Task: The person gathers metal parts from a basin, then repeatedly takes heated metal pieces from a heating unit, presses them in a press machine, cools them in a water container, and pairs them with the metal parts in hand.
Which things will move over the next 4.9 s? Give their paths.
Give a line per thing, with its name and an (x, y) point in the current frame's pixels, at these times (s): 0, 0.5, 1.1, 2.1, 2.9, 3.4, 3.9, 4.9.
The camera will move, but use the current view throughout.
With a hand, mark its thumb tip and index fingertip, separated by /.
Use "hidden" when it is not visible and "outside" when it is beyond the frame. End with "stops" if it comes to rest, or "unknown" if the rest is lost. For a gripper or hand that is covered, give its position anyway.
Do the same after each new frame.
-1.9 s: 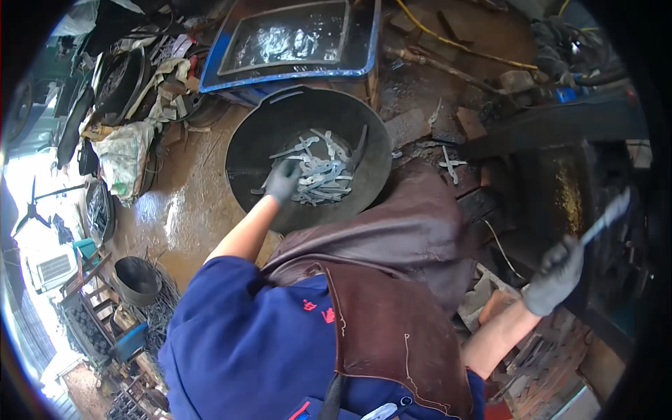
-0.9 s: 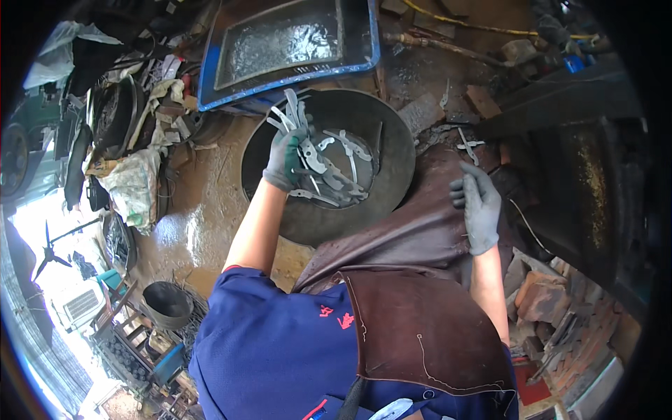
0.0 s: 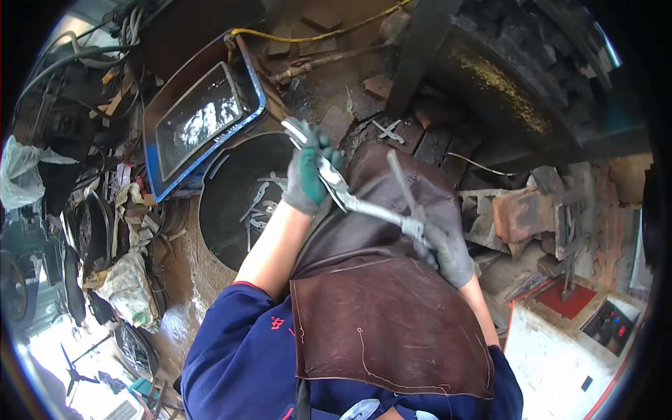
bunch of flat metal parts: (320, 168) (407, 225) (421, 219) (438, 229) (420, 216) (416, 212) (374, 183) (285, 222)
flat metal handle piece: hidden hidden (447, 228) (556, 248) (557, 250) (557, 250) hidden hidden
flat metal handle piece: hidden hidden hidden hidden (507, 220) (547, 237) hidden hidden
left hand: (311, 132)/(321, 131) (418, 233)/(426, 216) (431, 224)/(437, 224) (431, 231)/(442, 228) (422, 214)/(431, 217) (417, 211)/(425, 207) (376, 183)/(386, 172) (274, 190)/(274, 185)
right hand: (422, 232)/(407, 231) (425, 177)/(417, 157) (463, 196)/(454, 194) (544, 250)/(543, 243) (523, 260)/(517, 255) (533, 249)/(532, 244) (511, 216)/(500, 211) (433, 166)/(426, 164)

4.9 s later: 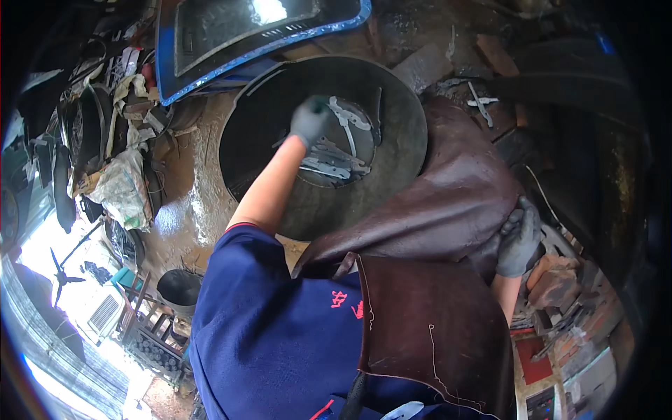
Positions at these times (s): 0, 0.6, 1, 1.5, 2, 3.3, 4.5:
bunch of flat metal parts: (331, 161) (332, 153) (337, 132) (337, 132) (334, 128) (338, 144) (326, 126)
left hand: (330, 116)/(330, 109) (335, 140)/(304, 149) (302, 151)/(274, 139) (327, 145)/(312, 140) (375, 106)/(360, 97) (330, 150)/(318, 131) (347, 133)/(335, 127)
right hand: (529, 210)/(522, 198) (531, 213)/(523, 201) (530, 211)/(522, 198) (529, 209)/(522, 195) (529, 211)/(523, 197) (527, 212)/(519, 198) (336, 124)/(354, 104)

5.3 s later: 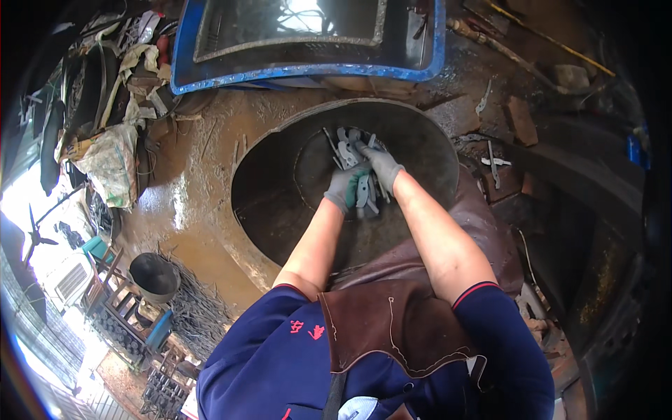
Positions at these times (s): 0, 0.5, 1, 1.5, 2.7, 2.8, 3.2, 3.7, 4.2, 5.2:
bunch of flat metal parts: (357, 170) (359, 148) (548, 307) (549, 369) (482, 353) (478, 354) (478, 354) (499, 324) (504, 313) (507, 312)
flat metal handle piece: hidden hidden (526, 371) (526, 371) (526, 371) (526, 371) (526, 371) (525, 381) (624, 332) hidden
left hand: (366, 163)/(363, 158) (366, 151)/(384, 149) (542, 310)/(548, 302) (531, 384)/(551, 379) (490, 365)/(482, 355) (481, 368)/(476, 357) (476, 368)/(491, 353) (501, 338)/(513, 324) (507, 326)/(525, 312) (514, 325)/(526, 314)
right hand: (352, 144)/(351, 142) (369, 148)/(366, 133) (573, 355)/(584, 313) (542, 390)/(556, 373) (512, 355)/(526, 338) (502, 368)/(517, 345) (509, 361)/(510, 355) (508, 375)/(508, 370) (616, 330)/(613, 326) (489, 348)/(480, 346)

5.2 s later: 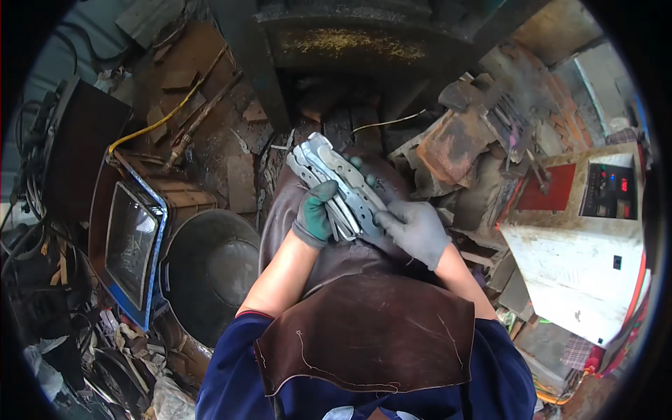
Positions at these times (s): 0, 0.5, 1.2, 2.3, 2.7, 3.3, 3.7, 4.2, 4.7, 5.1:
bunch of flat metal parts: (334, 189) (348, 188) (355, 190) (347, 189) (346, 185) (350, 188) (351, 190) (356, 192) (376, 191) (339, 198)
flat metal handle piece: (354, 176) (452, 147) (492, 127) stops
flat metal handle piece: hidden hidden hidden (374, 204) (432, 177) (489, 149) (493, 142) (503, 140) stops
left hand: (333, 185)/(352, 160) (344, 192)/(368, 174) (353, 194)/(371, 175) (347, 187)/(369, 168) (342, 183)/(363, 176) (347, 187)/(361, 162) (348, 188)/(361, 163) (354, 193)/(368, 167) (377, 189)/(389, 180) (340, 203)/(356, 174)
right hand: (381, 214)/(391, 221) (464, 192)/(454, 179) (479, 138)/(475, 132) (384, 209)/(395, 212) (388, 206)/(397, 211) (488, 185)/(485, 172) (487, 155)/(482, 151) (454, 64)/(441, 69) (288, 64)/(282, 48) (484, 168)/(474, 171)

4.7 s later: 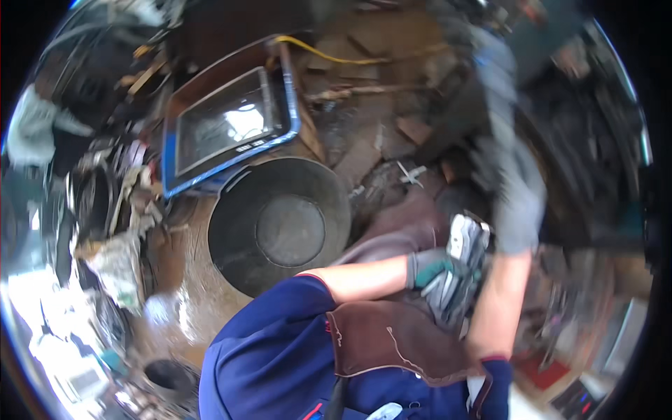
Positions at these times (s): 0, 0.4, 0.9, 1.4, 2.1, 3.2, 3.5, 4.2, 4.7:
bunch of flat metal parts: (460, 271) (437, 257) (439, 266) (440, 262) (442, 265) (440, 264) (436, 287) (433, 302) (430, 273)
flat metal handle piece: (557, 315) (557, 315) (550, 300) (574, 126) hidden hidden hidden hidden hidden
flat metal handle piece: hidden hidden hidden hidden (469, 255) (542, 307) (544, 307) stops
left hand: (463, 271)/(474, 271) (438, 261)/(456, 248) (441, 271)/(456, 260) (444, 267)/(460, 254) (444, 269)/(458, 268) (438, 266)/(453, 269) (436, 296)/(445, 300) (429, 313)/(448, 305) (429, 282)/(448, 267)
right hand: (504, 151)/(501, 129) (524, 309)/(518, 306) (535, 316)/(532, 310) (574, 140)/(569, 140) (462, 248)/(472, 252) (531, 313)/(527, 306) (497, 278)/(484, 254) (451, 277)/(436, 259) (536, 288)/(532, 283)

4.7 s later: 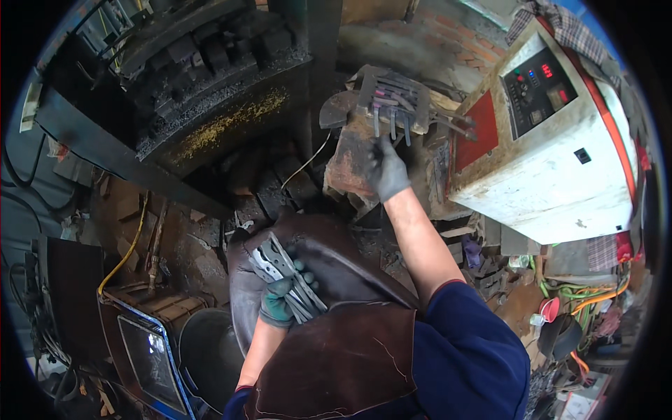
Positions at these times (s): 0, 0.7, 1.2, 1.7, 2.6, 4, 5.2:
flat metal handle piece: (376, 119) (202, 64) (362, 131) (365, 122) hidden hidden hidden
right hand: (382, 136)/(374, 140) (231, 78)/(230, 82) (372, 157)/(362, 161) (369, 131)/(361, 133) (230, 188)/(222, 167) (223, 114)/(231, 132) (373, 127)/(363, 130)

